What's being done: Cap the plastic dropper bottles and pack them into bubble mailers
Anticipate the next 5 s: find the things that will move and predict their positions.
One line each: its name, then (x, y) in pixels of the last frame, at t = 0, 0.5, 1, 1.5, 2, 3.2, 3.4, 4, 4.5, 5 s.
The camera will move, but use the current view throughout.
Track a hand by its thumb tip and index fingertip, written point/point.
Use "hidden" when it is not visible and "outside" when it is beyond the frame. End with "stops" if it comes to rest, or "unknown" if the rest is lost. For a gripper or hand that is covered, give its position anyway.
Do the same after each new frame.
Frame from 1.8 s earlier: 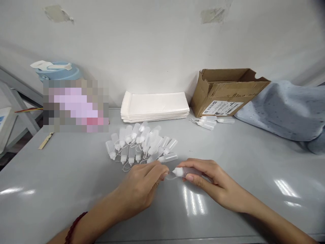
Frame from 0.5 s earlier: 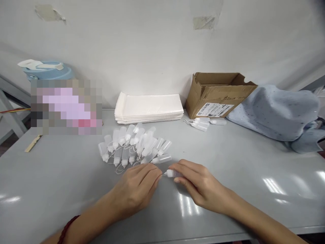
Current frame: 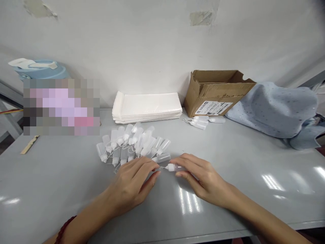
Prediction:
clear plastic dropper bottle: (177, 167) (175, 173) (175, 171) (144, 133) (143, 141) hidden hidden hidden hidden hidden
clear plastic dropper bottle: (198, 125) (198, 125) (198, 125) (200, 126) (202, 126) (181, 162) (179, 163) (179, 164) (179, 164) (177, 169)
left hand: (155, 171)/(159, 171) (156, 175)/(163, 177) (158, 174)/(161, 173) (132, 151)/(133, 156) (127, 151)/(118, 172) (152, 168)/(158, 171) (154, 170)/(161, 171) (153, 170)/(161, 172) (153, 171)/(161, 173) (155, 171)/(164, 173)
right hand: (179, 173)/(169, 164) (179, 176)/(167, 169) (178, 178)/(168, 167) (188, 147)/(188, 132) (197, 136)/(194, 126) (189, 165)/(182, 156) (188, 167)/(180, 158) (188, 168)/(181, 158) (189, 168)/(180, 158) (189, 172)/(177, 164)

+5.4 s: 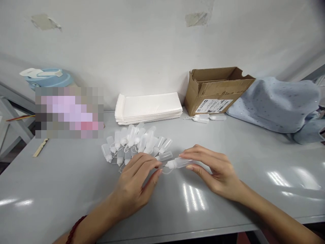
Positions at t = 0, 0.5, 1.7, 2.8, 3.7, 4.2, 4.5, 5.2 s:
clear plastic dropper bottle: (179, 163) (179, 167) (153, 137) hidden hidden hidden hidden hidden
clear plastic dropper bottle: (201, 120) (201, 120) (201, 120) (185, 147) (181, 162) stops
left hand: (158, 170)/(165, 168) (158, 174)/(167, 174) (139, 150)/(141, 154) (150, 159)/(155, 151) (156, 163)/(162, 166) (158, 164)/(162, 172) stops
right hand: (192, 165)/(181, 158) (191, 169)/(180, 162) (197, 133)/(194, 123) (190, 147)/(182, 143) (185, 160)/(175, 156) (183, 163)/(174, 159) stops

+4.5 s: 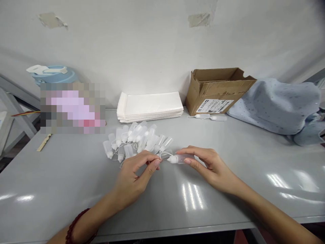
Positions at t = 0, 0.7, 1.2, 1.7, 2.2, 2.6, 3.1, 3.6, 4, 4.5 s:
clear plastic dropper bottle: (181, 159) (181, 160) (179, 161) (177, 161) (177, 164) (179, 165) (181, 166) (178, 168) (178, 168) (180, 166)
left hand: (158, 161)/(162, 168) (158, 161)/(162, 167) (158, 162)/(162, 170) (159, 160)/(163, 169) (160, 162)/(163, 170) (159, 162)/(159, 172) (158, 163)/(158, 174) (160, 167)/(160, 180) (160, 167)/(161, 180) (157, 160)/(162, 173)
right hand: (185, 160)/(176, 156) (185, 161)/(175, 157) (184, 163)/(174, 157) (181, 165)/(171, 157) (179, 168)/(169, 160) (181, 167)/(171, 163) (181, 170)/(172, 165) (181, 173)/(171, 166) (180, 173)/(171, 166) (181, 170)/(173, 162)

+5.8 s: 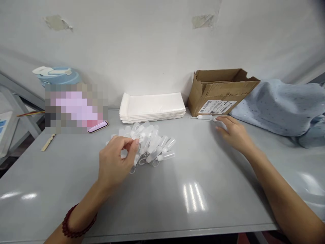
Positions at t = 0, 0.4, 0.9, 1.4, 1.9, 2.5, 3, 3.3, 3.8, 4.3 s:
clear plastic dropper bottle: (221, 119) (225, 123) (197, 145) (186, 163) (184, 168) (184, 169) (184, 169) (183, 170) (185, 166) (182, 171)
left hand: (136, 142)/(134, 149) (133, 142)/(132, 152) (148, 154)/(151, 156) (159, 164)/(165, 163) (162, 162)/(165, 168) (162, 163)/(165, 169) (162, 165)/(165, 172) (163, 168)/(168, 173) (163, 169)/(167, 165) (164, 169)/(166, 177)
right hand: (218, 127)/(214, 120) (219, 123)/(219, 118) (196, 145)/(187, 141) (188, 163)/(175, 156) (185, 171)/(172, 164) (185, 170)/(172, 161) (186, 172)/(171, 163) (185, 172)/(170, 164) (186, 171)/(172, 161) (186, 175)/(170, 166)

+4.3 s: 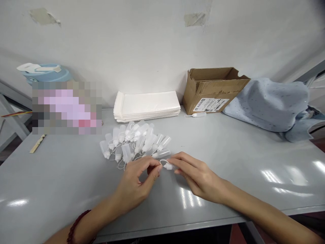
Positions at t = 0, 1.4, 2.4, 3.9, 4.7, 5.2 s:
clear plastic dropper bottle: (199, 115) (199, 115) (200, 118) (179, 156) (177, 160) (176, 163)
left hand: (159, 166)/(161, 174) (156, 167)/(161, 170) (125, 143)/(122, 141) (157, 163)/(162, 167) (158, 165)/(164, 168) (159, 168)/(164, 173)
right hand: (180, 171)/(164, 163) (176, 169)/(164, 160) (200, 123)/(198, 115) (185, 159)/(174, 159) (187, 163)/(173, 164) (187, 165)/(172, 168)

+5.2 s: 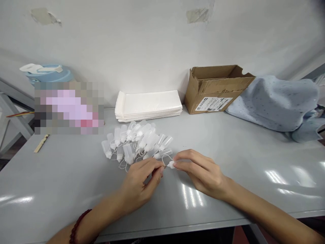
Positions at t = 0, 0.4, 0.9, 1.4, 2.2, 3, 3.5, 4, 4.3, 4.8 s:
left hand: (160, 168)/(166, 174) (160, 166)/(165, 176) (156, 162)/(158, 173) (157, 164)/(158, 176) (160, 167)/(160, 182) (149, 156)/(141, 167) unknown
right hand: (189, 166)/(174, 168) (188, 165)/(174, 168) (180, 168)/(175, 152) (185, 165)/(175, 156) (184, 166)/(173, 160) (198, 167)/(189, 163) unknown

